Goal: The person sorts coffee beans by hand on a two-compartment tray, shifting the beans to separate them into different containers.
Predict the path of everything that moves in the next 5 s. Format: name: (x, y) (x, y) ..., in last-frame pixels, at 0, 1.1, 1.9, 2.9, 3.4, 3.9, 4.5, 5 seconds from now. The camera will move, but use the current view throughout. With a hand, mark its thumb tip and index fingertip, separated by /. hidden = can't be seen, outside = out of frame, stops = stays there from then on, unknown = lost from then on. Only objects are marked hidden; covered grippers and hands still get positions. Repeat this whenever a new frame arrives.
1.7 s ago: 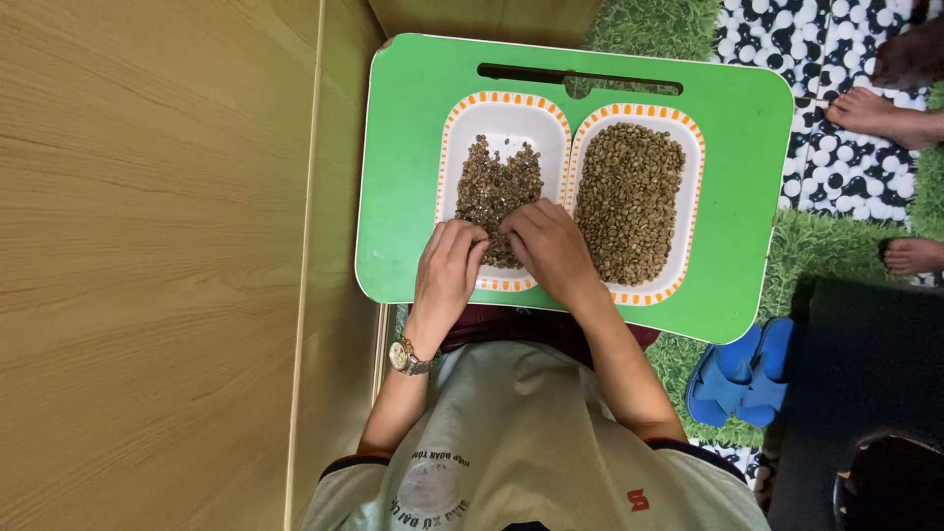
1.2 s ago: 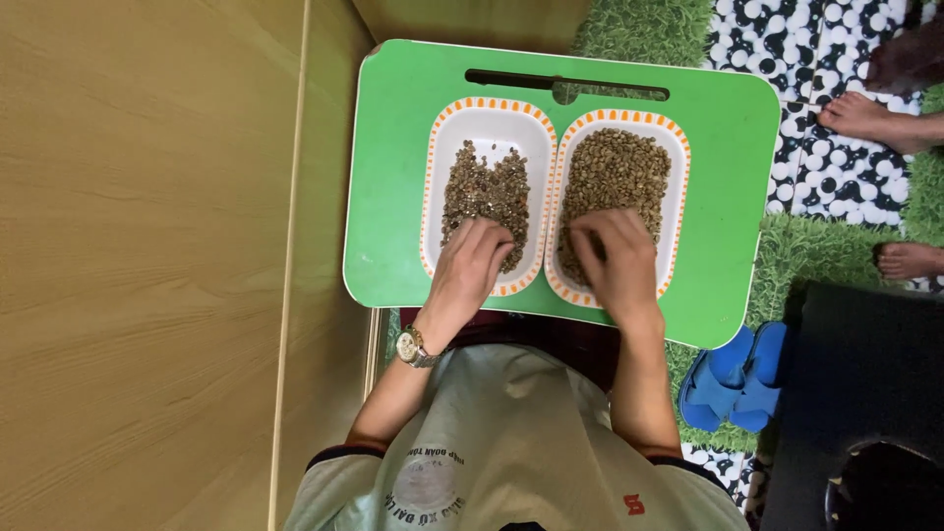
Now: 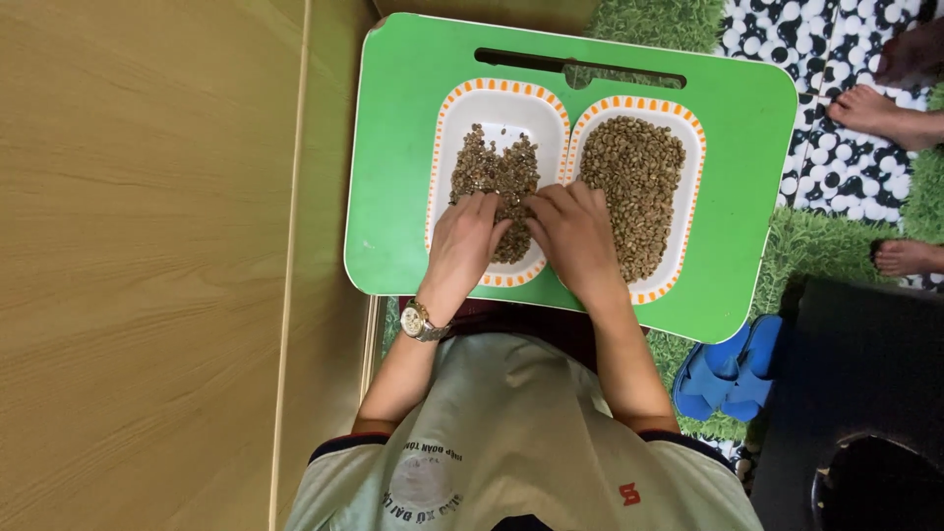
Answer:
coffee bean: hidden hidden hidden (513, 208) (618, 202) hidden hidden hidden
coffee bean: hidden hidden hidden hidden hidden hidden (513, 217) (562, 209)
right hand: (528, 218)/(525, 202) (512, 213)/(514, 203) (515, 212)/(511, 202) (513, 213)/(520, 208) (620, 205)/(634, 204) (525, 233)/(530, 212) (516, 223)/(520, 215) (564, 216)/(566, 211)

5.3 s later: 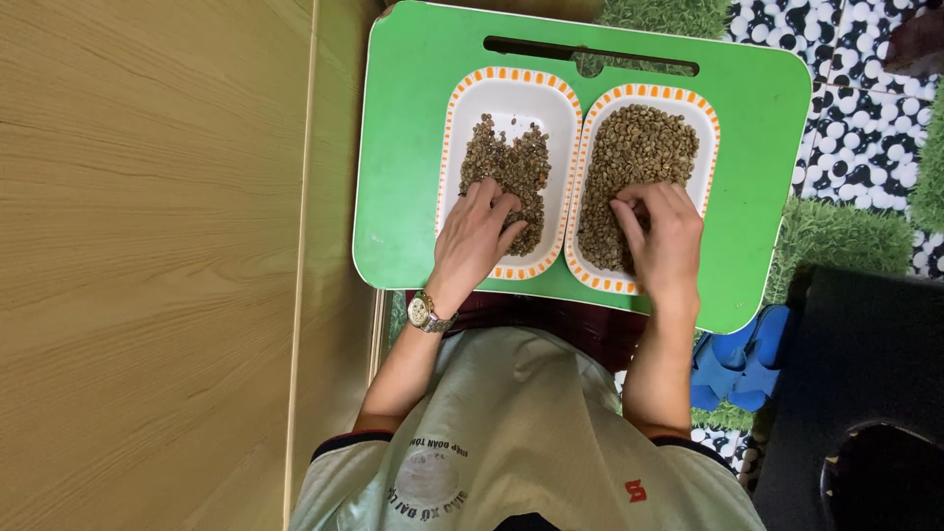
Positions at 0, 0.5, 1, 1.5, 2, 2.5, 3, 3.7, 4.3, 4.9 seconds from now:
coffee bean: hidden (527, 200) (589, 196) hidden hidden hidden hidden hidden hidden hidden
left hand: (525, 219)/(512, 213) (526, 220)/(511, 216) (522, 211)/(510, 215) (505, 204)/(508, 196) (498, 211)/(510, 193) (496, 210)/(509, 187) (497, 212)/(511, 177) (497, 213)/(510, 178) (529, 225)/(516, 208) (519, 219)/(510, 206)
right hand: (614, 204)/(622, 199) (531, 203)/(526, 197) (591, 202)/(598, 200) (557, 224)/(564, 213) (507, 227)/(520, 222) (508, 228)/(518, 224) (502, 218)/(507, 215) (518, 215)/(514, 210) (622, 204)/(620, 197) (533, 226)/(531, 198)

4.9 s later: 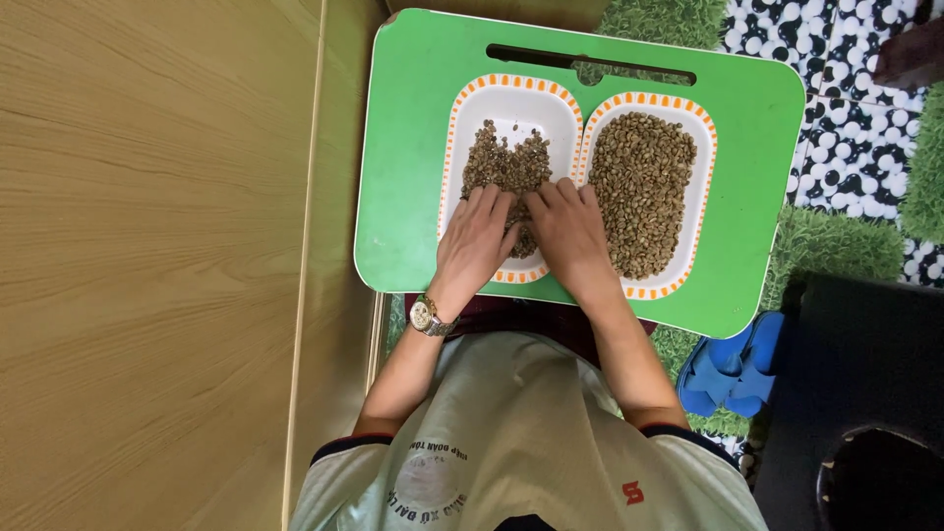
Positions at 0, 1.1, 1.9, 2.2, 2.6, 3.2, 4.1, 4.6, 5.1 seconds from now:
coffee bean: hidden hidden hidden (519, 208) (520, 207) (519, 210) (628, 201) hidden hidden
right hand: (533, 227)/(531, 200) (520, 209)/(512, 199) (521, 211)/(507, 203) (519, 213)/(511, 198) (525, 211)/(518, 200) (521, 210)/(520, 203) (630, 205)/(628, 201) (526, 228)/(527, 209) (520, 216)/(525, 210)

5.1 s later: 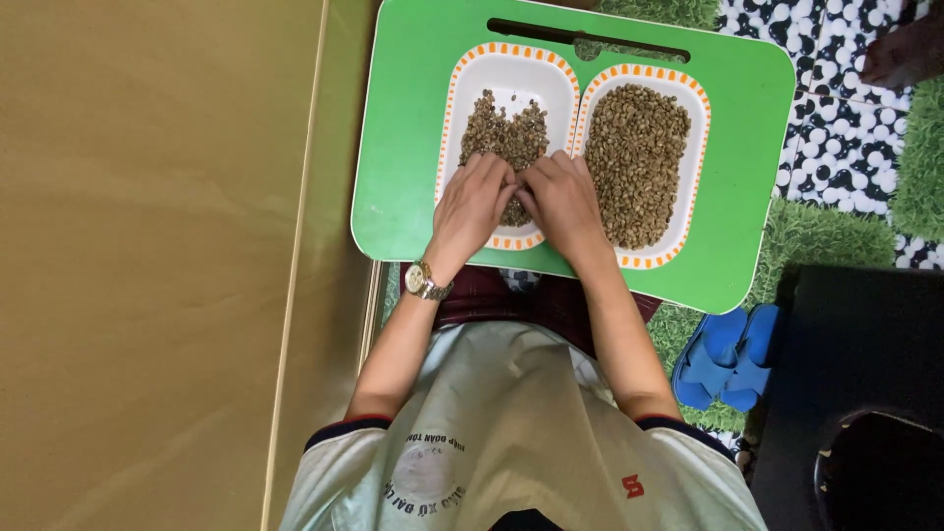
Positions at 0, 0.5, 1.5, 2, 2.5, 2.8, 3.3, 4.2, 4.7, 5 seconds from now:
left hand: (513, 189)/(507, 186) (523, 188)/(515, 185) (517, 190)/(520, 183) (625, 153)/(629, 154) (510, 176)/(510, 170) (517, 180)/(520, 175) (549, 219)/(551, 213) (563, 237)/(557, 232) (551, 190)/(557, 178) (550, 174)/(552, 176)
right hand: (519, 194)/(524, 188) (530, 195)/(531, 187) (631, 194)/(635, 187) (691, 198)/(701, 191) (618, 227)/(623, 225) (591, 231)/(597, 228) (566, 227)/(572, 227) (637, 241)/(645, 246) (665, 256)/(674, 254) (664, 259)/(671, 255)

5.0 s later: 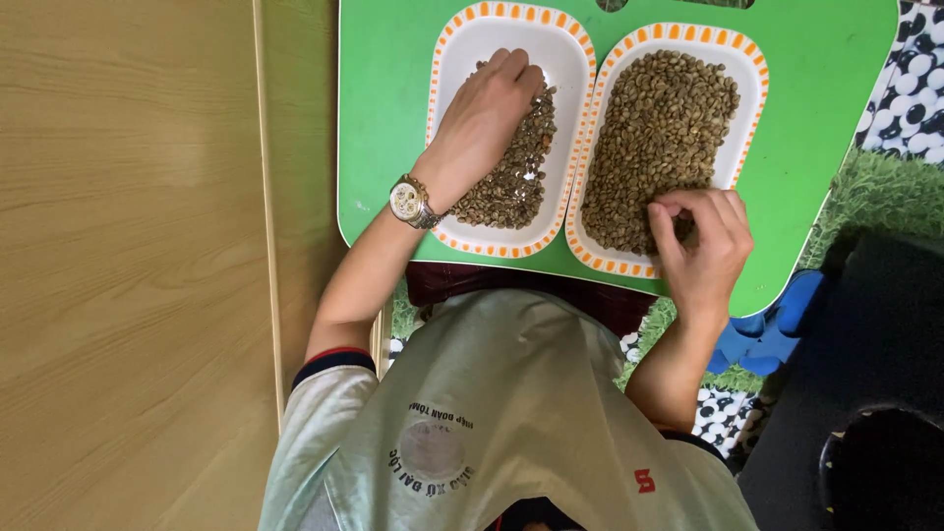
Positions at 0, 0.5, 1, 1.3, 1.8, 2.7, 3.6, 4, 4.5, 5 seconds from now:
coffee bean: hidden hidden hidden hidden (564, 207) (590, 220) hidden hidden hidden hidden
left hand: (520, 97)/(522, 99) (508, 100)/(522, 101) (501, 102)/(531, 91) (497, 104)/(532, 93) (558, 212)/(563, 211) (583, 215)/(585, 223) (603, 191)/(597, 191) (526, 207)/(530, 200) (464, 228)/(451, 213) (492, 216)/(482, 210)
right hand: (654, 209)/(663, 205) (651, 210)/(659, 207) (635, 208)/(643, 208) (630, 210)/(637, 209) (566, 211)/(564, 204) (592, 225)/(595, 214) (616, 227)/(619, 222) (614, 230)/(625, 228) (504, 228)/(510, 213) (512, 196)/(515, 195)

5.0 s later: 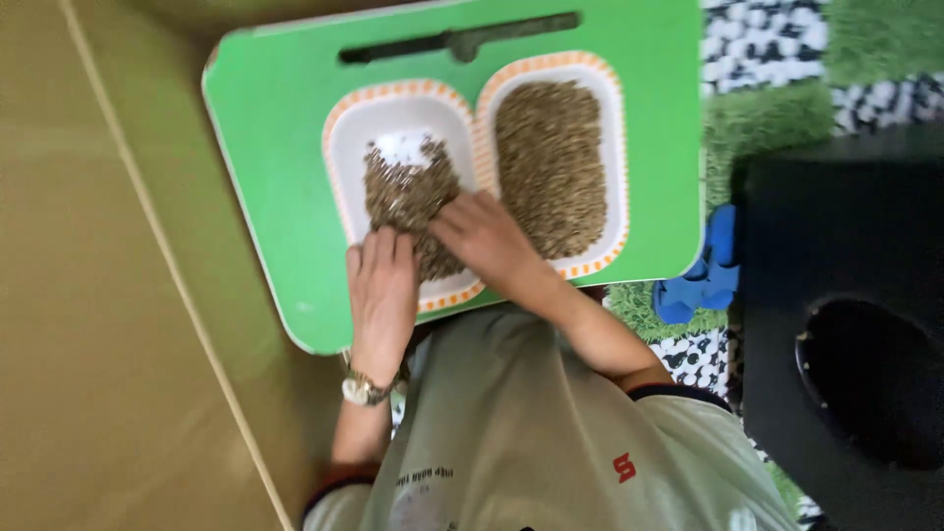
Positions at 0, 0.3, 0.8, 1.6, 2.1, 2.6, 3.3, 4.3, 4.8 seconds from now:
coffee bean: hidden hidden (469, 220) (507, 219) hidden hidden hidden hidden hidden
coffee bean: hidden hidden hidden hidden hidden hidden (394, 191) (439, 209) (501, 213)
left hand: (422, 255)/(410, 254) (425, 242)/(417, 243) (443, 237)/(435, 240) (513, 252)/(483, 238) (418, 234)/(407, 230) (359, 220)/(351, 204) (356, 221)/(348, 202) (354, 217)/(348, 203) (367, 229)/(359, 235)
right hand: (433, 229)/(435, 228) (444, 212)/(445, 221) (472, 229)/(468, 220) (506, 221)/(513, 215) (463, 214)/(470, 205) (402, 200)/(384, 181) (401, 197)/(388, 183) (441, 216)/(441, 207) (501, 213)/(506, 210)

